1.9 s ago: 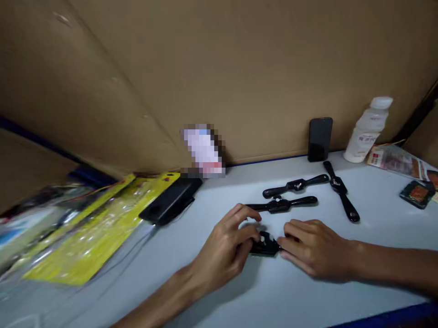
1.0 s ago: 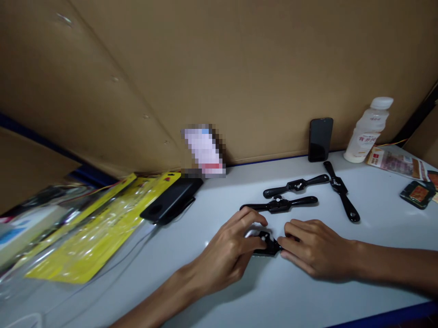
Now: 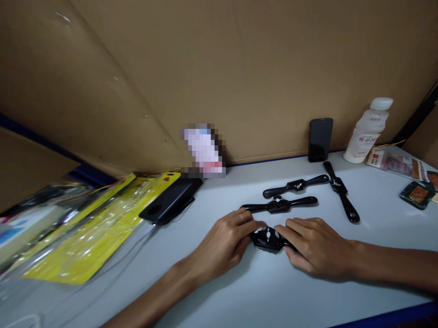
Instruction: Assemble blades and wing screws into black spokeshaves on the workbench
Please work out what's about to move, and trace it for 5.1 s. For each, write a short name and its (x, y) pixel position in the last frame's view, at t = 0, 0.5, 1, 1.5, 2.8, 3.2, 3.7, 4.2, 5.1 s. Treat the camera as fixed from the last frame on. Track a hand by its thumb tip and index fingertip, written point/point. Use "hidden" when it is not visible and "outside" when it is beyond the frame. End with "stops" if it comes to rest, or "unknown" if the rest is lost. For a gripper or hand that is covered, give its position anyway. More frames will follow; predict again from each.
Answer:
left hand: (249, 229)/(268, 227) (250, 230)/(265, 232) (250, 231)/(265, 235) (261, 235)/(267, 229) (258, 238)/(276, 238) (260, 231)/(264, 234) (262, 236)/(269, 234) (263, 235)/(273, 230) (248, 242)/(269, 234)

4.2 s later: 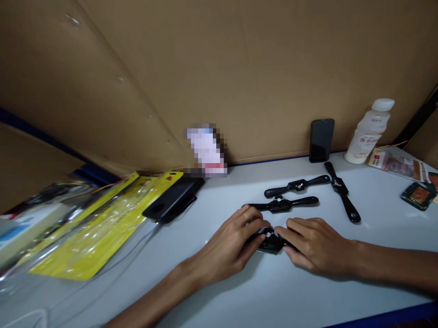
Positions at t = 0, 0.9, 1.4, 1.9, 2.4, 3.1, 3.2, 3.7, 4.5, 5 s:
left hand: (264, 234)/(274, 230) (249, 241)/(270, 234) (252, 240)/(268, 238) (252, 241)/(268, 237) (250, 242)/(267, 233) (262, 234)/(276, 238) (261, 234)/(275, 238) (257, 248)/(251, 246) stops

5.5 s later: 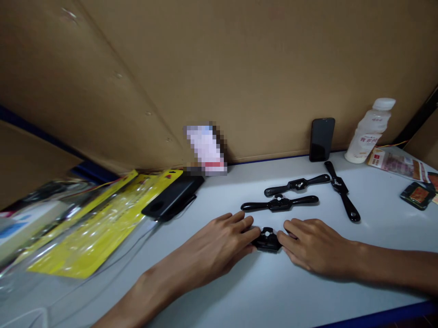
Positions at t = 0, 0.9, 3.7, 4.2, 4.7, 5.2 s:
black spokeshave: (267, 241) (268, 241) (261, 247) (263, 247) (265, 238) (251, 234)
left hand: (255, 244)/(252, 246) (258, 241)/(266, 230) unknown
right hand: (286, 247)/(284, 244) (284, 247)/(277, 234) (281, 252)/(280, 241) (282, 252)/(278, 241) (278, 259)/(273, 248) (292, 208)/(291, 204)

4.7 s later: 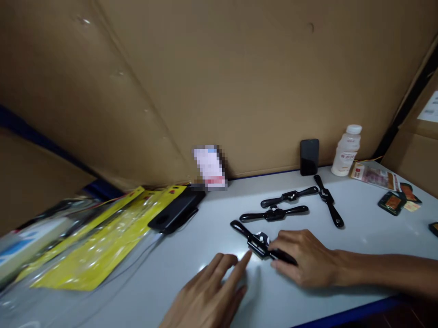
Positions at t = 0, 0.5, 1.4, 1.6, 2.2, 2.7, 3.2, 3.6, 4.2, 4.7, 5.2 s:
black spokeshave: (260, 245) (248, 242) (261, 232) (246, 235) (241, 222) (237, 216) (236, 217) (234, 215) (222, 218) (194, 225) (201, 221)
black spokeshave: (274, 214) (271, 213) (245, 209) (244, 209) (229, 213) (228, 210) (225, 211) (223, 209) (213, 212) (202, 210) (202, 210)
black spokeshave: (291, 196) (291, 196) (290, 199) (290, 204) (250, 232) (252, 223) (251, 221) (249, 220) (243, 217) (219, 220) (222, 220)
black spokeshave: (326, 196) (326, 196) (326, 196) (326, 196) (326, 196) (325, 198) (294, 229) (279, 236) (261, 250) (257, 241) (268, 232)
left hand: (236, 290)/(248, 261) (248, 274)/(259, 249) (269, 240)/(263, 222) (252, 236)/(255, 225) (260, 241)/(263, 212) (243, 234)/(253, 211) (254, 226)/(255, 208) (255, 230)/(254, 207) (249, 221)/(252, 205) (233, 208)/(237, 214) (270, 235)/(259, 236)
right hand: (272, 263)/(268, 254) (285, 217)/(284, 214) (303, 200)/(296, 198) (302, 202)/(289, 201) (297, 206)/(293, 205) (336, 207)/(336, 212) (317, 222)/(311, 227) (301, 229)/(300, 234) (282, 242)/(279, 243) (276, 235)/(275, 236) (280, 233)/(280, 235)

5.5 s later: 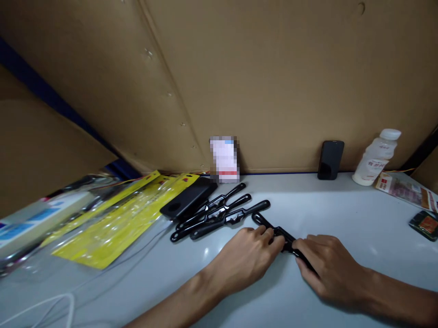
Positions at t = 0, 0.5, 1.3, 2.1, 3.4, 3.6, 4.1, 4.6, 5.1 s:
black spokeshave: (283, 240) (285, 241) (292, 241) (289, 261) (287, 260) (288, 259) (287, 259) (286, 264) (283, 267)
left hand: (274, 245)/(272, 253) (282, 248)/(271, 252) (271, 229)/(280, 230) (286, 250)/(277, 255) (287, 247)/(274, 256) (283, 248)/(275, 258) (284, 248)/(277, 252) (280, 259)/(280, 251) (268, 262)/(269, 266)
right hand: (300, 256)/(296, 258) (299, 259)/(302, 268) (309, 238)/(299, 233) (298, 274)/(301, 270) (297, 271)/(301, 273) (297, 271)/(299, 273) (296, 273)/(300, 275) (296, 276)/(302, 274) (297, 250)/(300, 244)

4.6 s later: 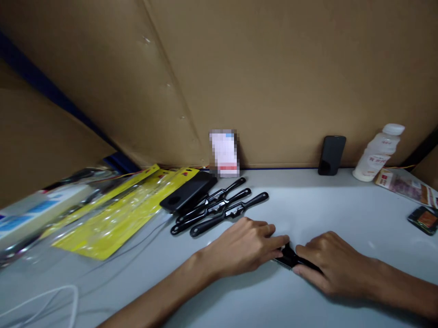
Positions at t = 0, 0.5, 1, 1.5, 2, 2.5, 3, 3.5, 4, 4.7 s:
black spokeshave: (286, 256) (283, 259) (280, 257) (284, 243) stops
left hand: (280, 251)/(280, 244) (268, 254)/(270, 258) (275, 245)/(268, 258) (273, 240)/(288, 237) (282, 236)/(288, 234) (281, 244)/(287, 245) (282, 246)/(288, 243) (281, 245)/(283, 249) (280, 245)/(290, 242) (280, 243)/(281, 246)
right hand: (296, 267)/(302, 266) (297, 243)/(300, 238) (296, 282)/(293, 274) (301, 268)/(293, 262) (300, 267)/(295, 270) (299, 270)/(292, 267) (301, 272)/(291, 268) stops

